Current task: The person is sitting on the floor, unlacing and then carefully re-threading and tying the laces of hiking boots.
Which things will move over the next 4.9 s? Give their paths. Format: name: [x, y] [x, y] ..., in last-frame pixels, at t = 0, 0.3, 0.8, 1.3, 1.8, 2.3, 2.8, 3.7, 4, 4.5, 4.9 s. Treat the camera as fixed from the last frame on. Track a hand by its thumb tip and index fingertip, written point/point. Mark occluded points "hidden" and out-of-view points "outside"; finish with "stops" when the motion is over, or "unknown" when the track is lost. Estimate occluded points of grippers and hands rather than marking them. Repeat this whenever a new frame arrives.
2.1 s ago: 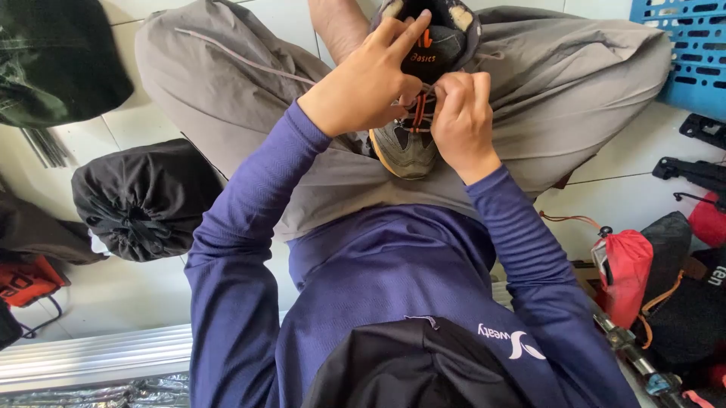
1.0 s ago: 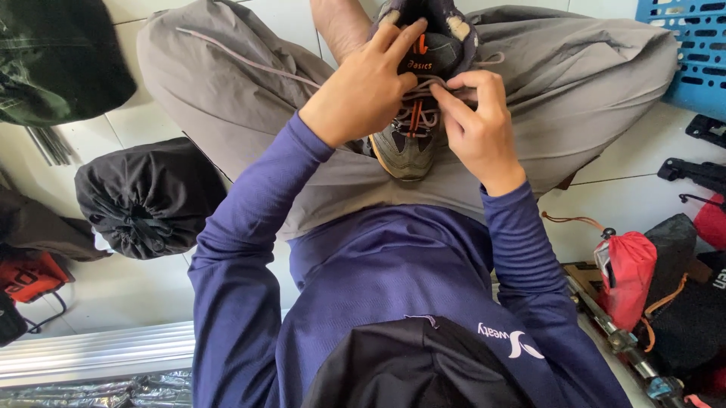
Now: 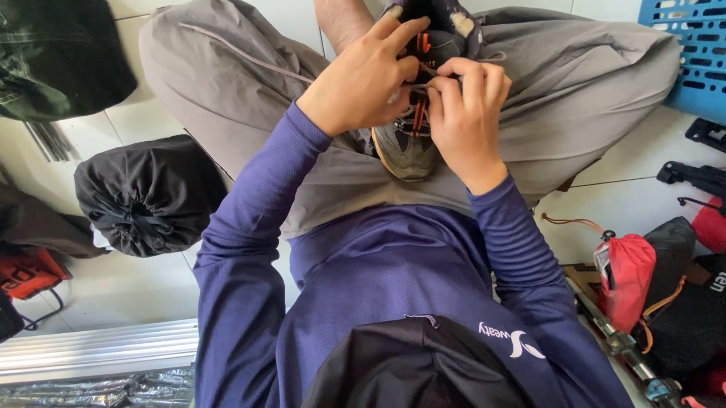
grey-purple shoelace: [422, 84] [423, 83] [414, 85] [417, 84] [430, 86] [434, 86] [431, 83] [434, 81] [439, 73] [437, 71] [425, 94]
left hand: [405, 86]/[406, 68] [406, 74]/[403, 67] [404, 71]/[409, 59] [406, 68]/[415, 58] [415, 96]/[408, 76] [411, 83]/[409, 72] [408, 81]/[407, 75] [400, 82]/[412, 65] [401, 86]/[416, 69] [409, 65]/[409, 54] [387, 93]/[376, 67]
right hand: [433, 89]/[433, 83] [443, 86]/[439, 85] [415, 84]/[423, 81] [423, 77]/[426, 81] [450, 71]/[458, 73] [446, 110]/[452, 102] [440, 101]/[443, 95] [456, 82]/[460, 85] [463, 52]/[460, 55] [459, 53]/[462, 50] [478, 95]/[494, 75]

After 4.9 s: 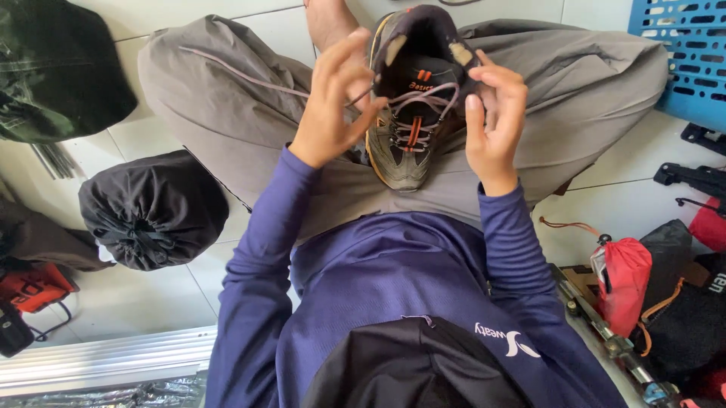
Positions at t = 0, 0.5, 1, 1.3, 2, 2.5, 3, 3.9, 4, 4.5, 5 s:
grey-purple shoelace: [417, 97] [414, 94] [414, 87] [416, 88] [415, 88] [418, 87] [415, 102] [417, 114] [417, 112] [418, 86] [417, 99]
left hand: [381, 97]/[369, 73] [369, 100]/[371, 93] [375, 93]/[379, 74] [378, 91]/[388, 85] [368, 92]/[380, 72] [383, 75]/[386, 59] [380, 106]/[382, 92] [385, 90]/[384, 90] [386, 92]/[386, 83] [374, 71]/[385, 51] [377, 101]/[369, 59]
right hand: [469, 98]/[484, 77] [448, 110]/[445, 105] [448, 106]/[451, 91] [453, 92]/[461, 90] [446, 99]/[441, 90] [462, 74]/[463, 73] [447, 98]/[460, 84] [444, 94]/[450, 97] [447, 91]/[450, 100] [459, 70]/[455, 68] [451, 108]/[468, 75]

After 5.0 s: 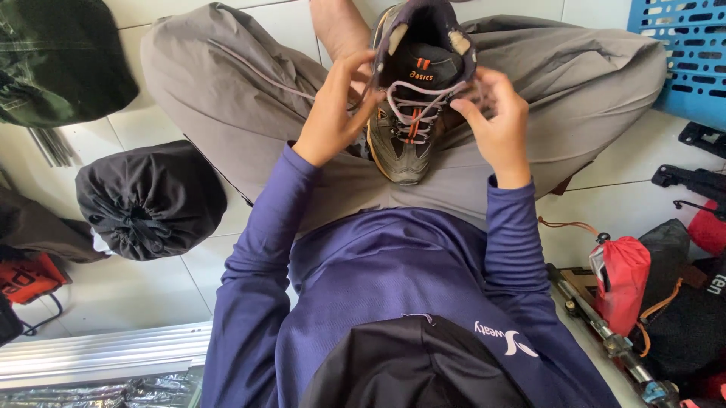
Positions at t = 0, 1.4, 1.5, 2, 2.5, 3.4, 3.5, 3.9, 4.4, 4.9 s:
grey-purple shoelace: [420, 95] [418, 106] [416, 104] [416, 107] [414, 108] [423, 102] [423, 102] [437, 113] [429, 108] [420, 109]
left hand: [380, 96]/[373, 53] [288, 96]/[280, 100] [300, 121]/[303, 117] [373, 87]/[373, 78] [384, 81]/[379, 74] [413, 53]/[408, 47] [410, 53]/[408, 47] [444, 85]/[478, 49] [450, 75]/[463, 56] [431, 80]/[434, 37]
right hand: [453, 105]/[470, 73] [585, 110]/[585, 112] [557, 125]/[559, 118] [461, 85]/[471, 48] [419, 76]/[436, 24] [427, 32]/outside [448, 40]/outside [479, 92]/[482, 93] [501, 35]/[488, 45] [447, 102]/[473, 65]

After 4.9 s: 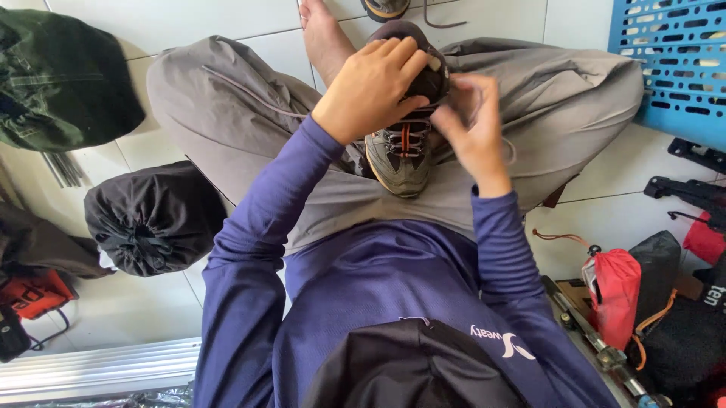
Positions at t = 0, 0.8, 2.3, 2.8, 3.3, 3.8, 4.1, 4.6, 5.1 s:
grey-purple shoelace: [411, 122] [412, 119] [409, 152] [416, 148] [411, 148] [420, 146] [412, 142] [418, 144] [437, 146]
left hand: [420, 95]/[420, 55] [425, 75]/[427, 33] [411, 174]/[412, 183] [410, 143]/[424, 141] [413, 138]/[422, 140] [412, 145]/[417, 140] [411, 148]/[418, 151] [411, 145]/[413, 135] [403, 156]/[407, 163]
right hand: [436, 115]/[459, 81] [414, 140]/[432, 96] [411, 158]/[398, 176] [413, 162]/[415, 176] [414, 180]/[413, 177] [480, 158]/[461, 132] [425, 143]/[411, 125] [421, 136]/[420, 127] [550, 137]/[541, 142]

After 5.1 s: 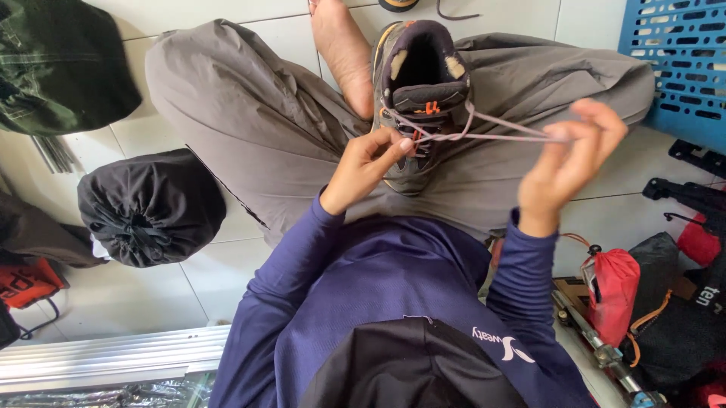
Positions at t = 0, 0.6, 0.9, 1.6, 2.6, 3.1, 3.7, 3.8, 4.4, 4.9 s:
grey-purple shoelace: [442, 136] [422, 113] [418, 109] [412, 127] [417, 115] [421, 119] [421, 131] [426, 132] [421, 134] [417, 133]
left hand: [406, 146]/[409, 153] [294, 117]/[289, 126] [323, 121]/[301, 81] [387, 130]/[390, 124] [370, 127]/[367, 130] [406, 149]/[423, 154] [411, 130]/[421, 120] [416, 140]/[422, 132] [420, 143]/[420, 137] [416, 144]/[412, 142]
right hand: [557, 129]/[547, 134] [653, 151]/[654, 153] [600, 136]/[627, 120] [427, 139]/[435, 142] [479, 123]/[487, 139] [454, 140]/[439, 146] [424, 130]/[427, 129] [430, 122]/[439, 102] [416, 133]/[427, 140] [418, 147]/[425, 138]

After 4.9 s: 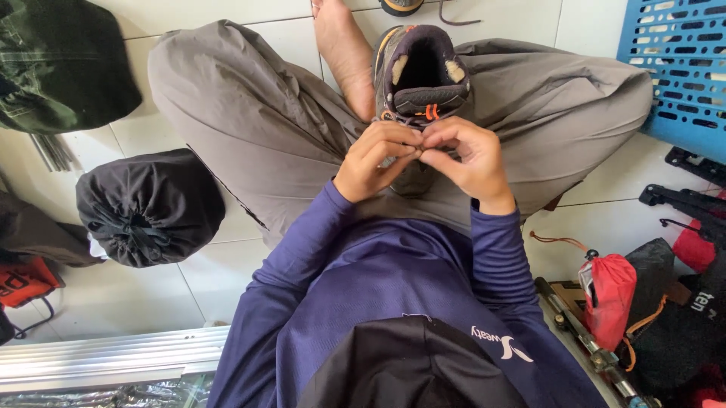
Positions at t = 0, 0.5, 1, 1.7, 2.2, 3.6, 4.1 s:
grey hiking boot with orange accents: [421, 110] [421, 110] [421, 110] [421, 110] [421, 110] [418, 117] [433, 123]
grey-purple shoelace: [420, 138] [422, 123] [425, 117] [428, 125] [425, 122] [425, 132] [442, 133]
left hand: [419, 149]/[415, 147] [375, 130]/[372, 137] [361, 113]/[364, 119] [398, 137]/[389, 156] [347, 98]/[346, 130] [423, 174]/[423, 171] [417, 144]/[432, 129]
right hand: [420, 152]/[427, 143] [486, 112]/[490, 113] [505, 101]/[519, 107] [492, 87]/[511, 84] [506, 77]/[511, 77] [400, 136]/[440, 131] [440, 141]/[434, 143]

